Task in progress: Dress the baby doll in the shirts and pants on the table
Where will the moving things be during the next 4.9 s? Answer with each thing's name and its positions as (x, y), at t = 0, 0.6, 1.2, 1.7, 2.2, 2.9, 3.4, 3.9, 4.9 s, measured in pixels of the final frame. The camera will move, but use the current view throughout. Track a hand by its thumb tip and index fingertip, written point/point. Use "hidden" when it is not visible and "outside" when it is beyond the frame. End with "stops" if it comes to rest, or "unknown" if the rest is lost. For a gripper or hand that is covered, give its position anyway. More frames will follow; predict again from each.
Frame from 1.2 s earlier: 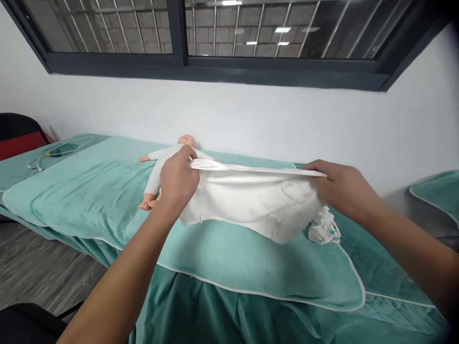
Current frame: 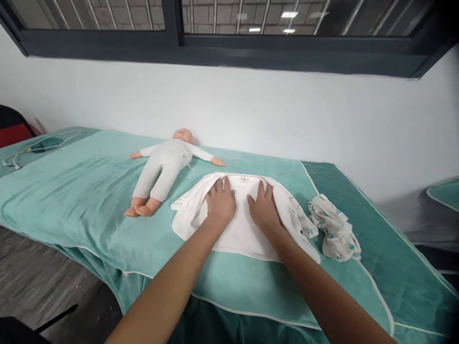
white patterned baby shirt: (242, 218) (242, 206) (239, 205) (235, 204) (243, 204) (247, 203) stops
left hand: (232, 190)/(225, 178) (233, 181)/(224, 173) (232, 194)/(225, 186) (186, 200)/(185, 194) (193, 192)/(190, 182) (176, 191)/(183, 185) (191, 198)/(191, 192) (192, 191)/(190, 178) (185, 194)/(184, 196)
right hand: (250, 195)/(261, 182) (253, 187)/(255, 180) (242, 199)/(247, 190) (235, 211)/(239, 197) (216, 186)/(214, 181) (216, 186)/(219, 172) (218, 190)/(218, 176) (217, 191)/(215, 181) (218, 187)/(217, 175)

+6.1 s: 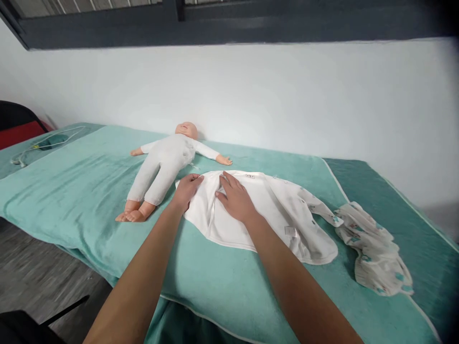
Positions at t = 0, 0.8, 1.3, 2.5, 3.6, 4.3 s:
left hand: (205, 177)/(203, 181) (217, 231)/(208, 245) (235, 230)/(230, 239) (283, 204)/(284, 197) (282, 204)/(283, 196) (332, 272)/(325, 270)
right hand: (219, 191)/(219, 178) (243, 226)/(236, 210) (321, 202)/(310, 193) (352, 204)/(352, 192) (297, 183)/(301, 189) (304, 193)/(303, 192)

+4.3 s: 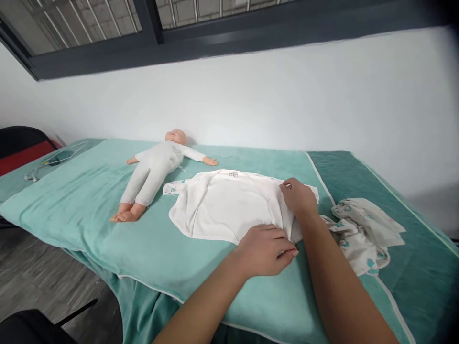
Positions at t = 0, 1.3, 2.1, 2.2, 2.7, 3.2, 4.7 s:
white patterned baby shirt: (235, 206) (231, 207) (225, 206) (225, 207) (224, 206) (212, 208) (242, 210)
baby doll: (159, 162) (159, 162) (159, 162) (159, 162) (159, 162) (159, 162) (217, 168)
left hand: (296, 252)/(294, 252) (234, 236)/(233, 242) (223, 232)/(223, 238) (222, 233)/(222, 238) (221, 234)/(222, 240) (195, 239)/(203, 239) (194, 160)/(202, 161)
right hand: (282, 185)/(282, 185) (258, 209)/(263, 193) (214, 182)/(220, 171) (216, 182)/(224, 172) (228, 189)/(239, 179) (231, 215)/(239, 199) (218, 123)/(233, 125)

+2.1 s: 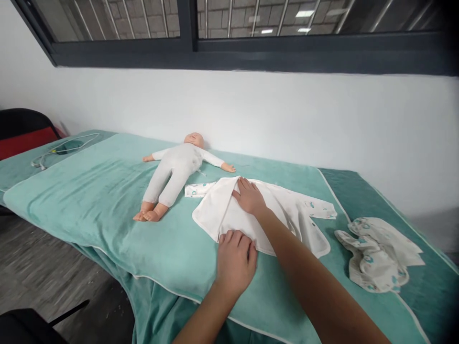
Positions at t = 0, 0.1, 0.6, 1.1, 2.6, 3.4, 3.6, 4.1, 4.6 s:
white patterned baby shirt: (255, 216) (255, 216) (254, 216) (248, 218) (283, 223) (300, 235) (262, 222) (232, 217) (229, 217)
baby doll: (181, 163) (181, 163) (181, 163) (181, 163) (244, 177) (263, 209) (259, 208) (268, 212) (267, 215)
left hand: (251, 242)/(251, 247) (251, 242)/(250, 247) (251, 244)/(251, 249) (233, 247)/(239, 247) (238, 170)/(237, 170) (240, 197)/(243, 202) (233, 196)/(236, 192) (219, 190)/(220, 191) (211, 186)/(211, 186)
right hand: (235, 189)/(239, 179) (237, 190)/(242, 180) (250, 198)/(259, 188) (256, 224)/(261, 209) (252, 134)/(259, 137) (244, 170)/(243, 159) (223, 187)/(224, 181) (232, 183)/(233, 176) (231, 185)/(237, 184)

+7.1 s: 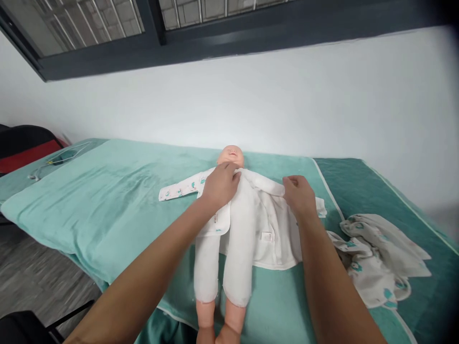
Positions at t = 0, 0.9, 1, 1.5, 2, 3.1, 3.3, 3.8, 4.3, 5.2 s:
white patterned baby shirt: (262, 220) (261, 221) (261, 221) (265, 210) (265, 209) (224, 199) stops
baby doll: (231, 205) (224, 209) (224, 209) (220, 205) (221, 205) (227, 212) stops
left hand: (237, 172)/(240, 170) (263, 179)/(271, 178) (262, 180)/(270, 180) (255, 185)/(259, 182) (264, 186)/(265, 177) (193, 231)/(198, 219) (198, 240)/(199, 228) (189, 239)/(187, 239) (191, 208)/(196, 205) (198, 184)/(198, 194)
right hand: (284, 178)/(285, 178) (275, 194)/(285, 197) (277, 190)/(283, 192) (313, 167)/(293, 177) (278, 175)/(265, 168) (250, 237)/(250, 215) (252, 241)/(255, 226) (265, 242)/(265, 231) (243, 183)/(248, 183) (222, 174)/(223, 167)

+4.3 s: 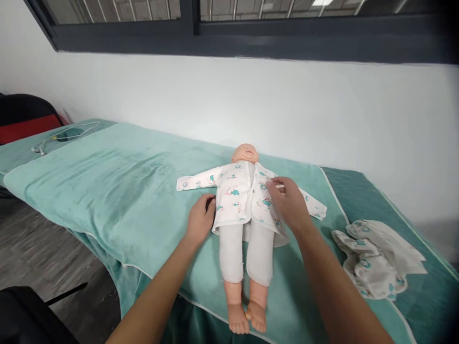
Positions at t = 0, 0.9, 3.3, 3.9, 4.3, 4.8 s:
white patterned baby shirt: (247, 196) (244, 196) (253, 183) (253, 184) (250, 187) (253, 184)
baby doll: (246, 208) (246, 208) (249, 196) stops
left hand: (214, 200)/(217, 198) (219, 178)/(217, 188) (232, 171)/(234, 167) (208, 171)/(196, 165) unknown
right hand: (270, 182)/(271, 182) (249, 171)/(247, 164) (271, 180)/(258, 180) (307, 185)/(296, 176) (324, 190)/(315, 178) (312, 199)/(331, 193)

